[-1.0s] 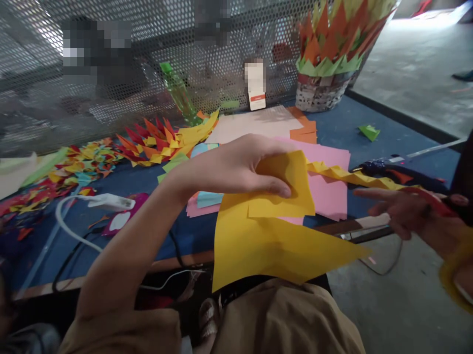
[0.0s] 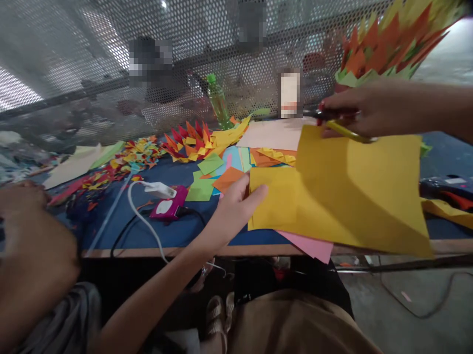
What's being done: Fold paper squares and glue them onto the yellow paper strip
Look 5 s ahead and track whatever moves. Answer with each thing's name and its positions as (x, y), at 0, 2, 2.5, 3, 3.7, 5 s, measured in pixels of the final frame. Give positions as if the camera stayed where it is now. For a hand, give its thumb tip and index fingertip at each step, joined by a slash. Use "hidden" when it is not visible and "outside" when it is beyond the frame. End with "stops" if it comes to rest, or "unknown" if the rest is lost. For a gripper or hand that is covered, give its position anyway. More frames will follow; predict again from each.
yellow-handled scissors: (336, 122) hidden hidden (382, 280) (364, 195) (328, 178)
large yellow paper sheet: (347, 192) (313, 195) (306, 198) (305, 229) (314, 213) (290, 191)
left hand: (271, 185)/(275, 180) (256, 216)/(261, 203) (249, 218)/(256, 203) (258, 263)/(270, 258) (288, 260)/(287, 242) (295, 245)/(289, 220)

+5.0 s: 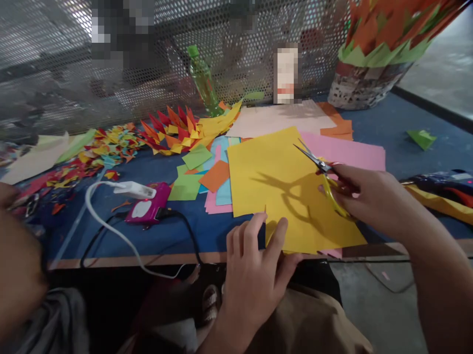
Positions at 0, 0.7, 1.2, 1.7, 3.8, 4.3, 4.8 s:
yellow-handled scissors: (327, 174) (361, 200) (354, 203) (348, 206) hidden hidden (347, 209)
left hand: (290, 251)/(284, 223) (309, 263)/(316, 239) (308, 255)/(306, 234) (300, 252)/(305, 234) (284, 243)/(299, 235) stops
right hand: (327, 190)/(331, 189) (356, 224)/(360, 202) unknown

